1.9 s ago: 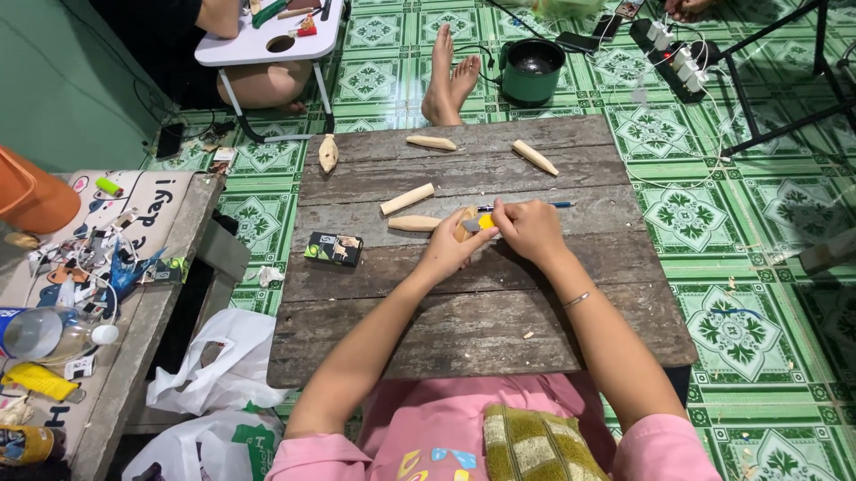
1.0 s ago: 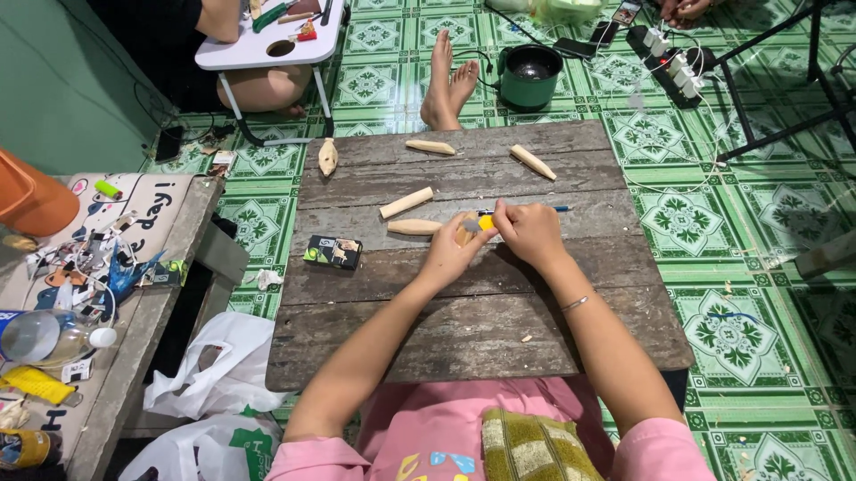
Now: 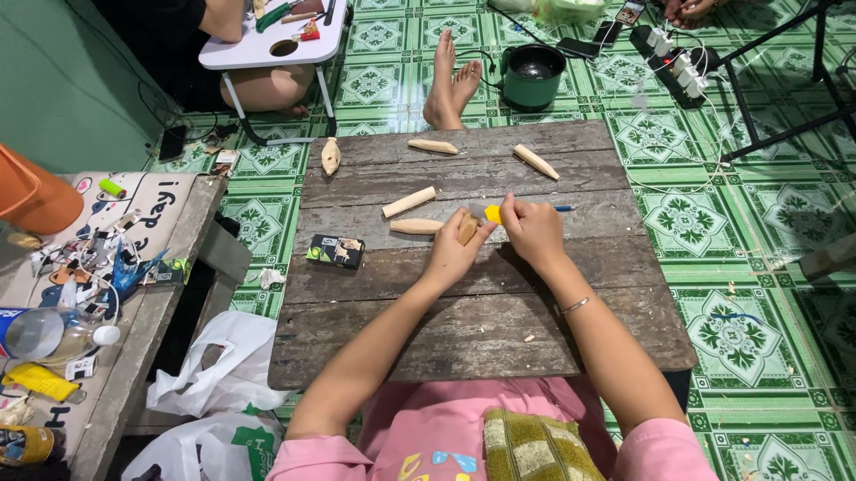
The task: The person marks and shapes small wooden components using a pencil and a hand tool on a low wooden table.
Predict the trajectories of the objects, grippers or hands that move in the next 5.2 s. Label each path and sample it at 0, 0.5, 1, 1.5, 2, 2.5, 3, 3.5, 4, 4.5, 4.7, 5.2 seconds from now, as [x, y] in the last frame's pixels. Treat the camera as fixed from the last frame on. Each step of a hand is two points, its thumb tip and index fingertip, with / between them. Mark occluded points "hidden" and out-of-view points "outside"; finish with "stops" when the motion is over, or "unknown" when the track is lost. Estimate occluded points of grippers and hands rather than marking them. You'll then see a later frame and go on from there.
left hand: [497, 222]/[480, 224] [498, 222]/[483, 226] [490, 226]/[477, 216] [491, 226]/[483, 205] [492, 229]/[485, 213] [495, 227]/[484, 219] [494, 220]/[482, 220] [496, 231]/[477, 226] [497, 231]/[479, 232] [496, 227]/[477, 229] stops

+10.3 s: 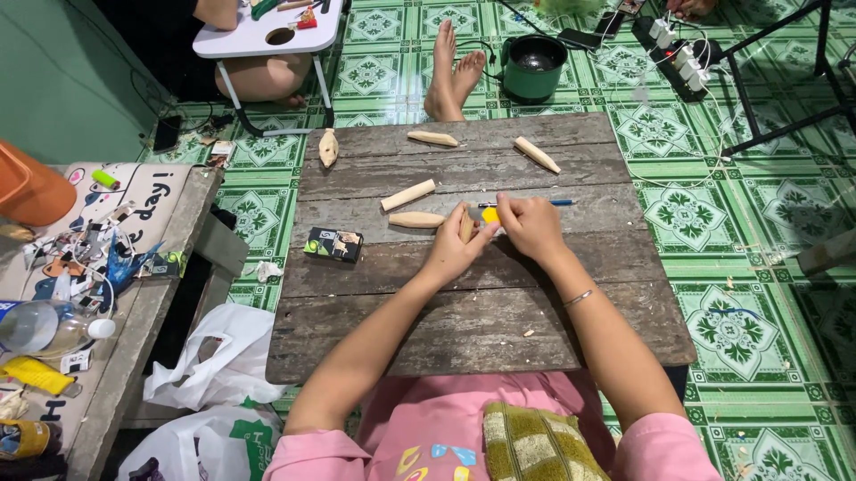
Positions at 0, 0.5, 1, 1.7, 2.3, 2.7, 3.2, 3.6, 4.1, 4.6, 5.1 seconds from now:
left hand: [498, 227]/[477, 227] [497, 225]/[480, 224] [492, 221]/[474, 225] [495, 222]/[478, 224] [478, 218]/[471, 204] [491, 220]/[488, 201] stops
right hand: [497, 195]/[512, 227] [496, 201]/[512, 228] [497, 198]/[506, 229] [499, 198]/[508, 229] [513, 186]/[513, 221] [495, 202]/[504, 230] [499, 200]/[509, 225] stops

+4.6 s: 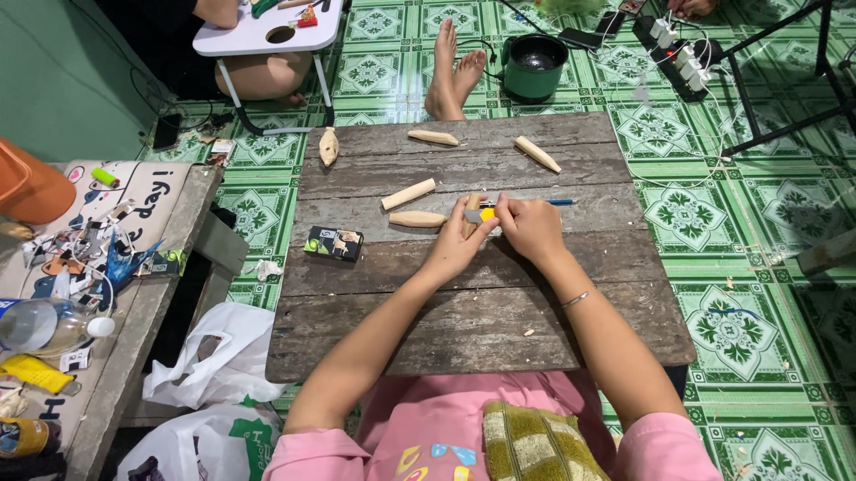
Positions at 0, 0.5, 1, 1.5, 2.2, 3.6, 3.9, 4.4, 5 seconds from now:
left hand: [498, 220]/[485, 196] [498, 218]/[485, 200] [498, 222]/[486, 194] [493, 221]/[479, 198] [494, 215]/[479, 199] [494, 218]/[482, 219] stops

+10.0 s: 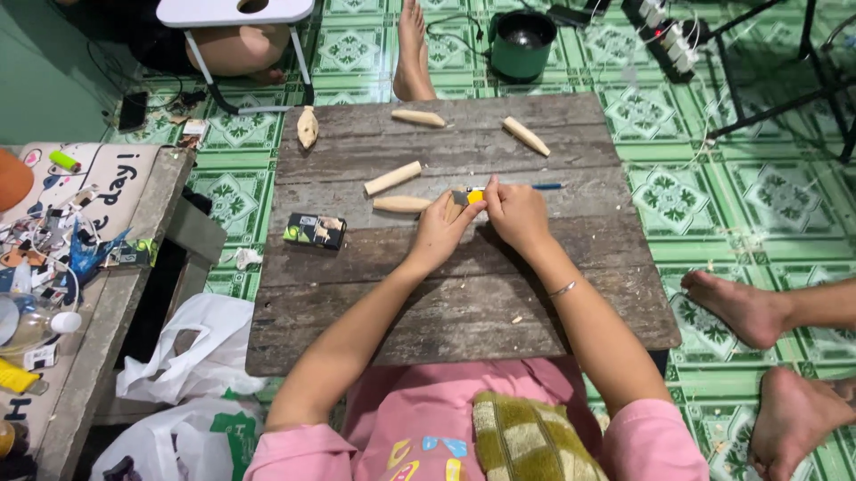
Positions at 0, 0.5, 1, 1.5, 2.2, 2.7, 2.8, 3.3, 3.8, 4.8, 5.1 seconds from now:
yellow utility knife: [476, 196] [475, 203] [475, 205] [477, 205] [477, 202] [476, 205] [475, 207] [475, 200] [475, 199] [473, 196] [499, 182]
left hand: [484, 201]/[468, 209] [485, 210]/[469, 204] [486, 211]/[470, 219] [486, 209]/[469, 212] [485, 207]/[467, 209] [487, 211]/[469, 210] [487, 212]/[470, 211] [481, 205]/[467, 214] [479, 207]/[463, 214] [481, 203]/[466, 210] [455, 200]/[453, 188]
right hand: [490, 181]/[493, 212] [484, 187]/[497, 216] [484, 189]/[502, 215] [484, 185]/[501, 214] [487, 186]/[500, 213] [485, 187]/[500, 213] [483, 188]/[499, 215] [485, 183]/[498, 213] [486, 181]/[498, 215] [484, 181]/[488, 211] [508, 165]/[514, 198]

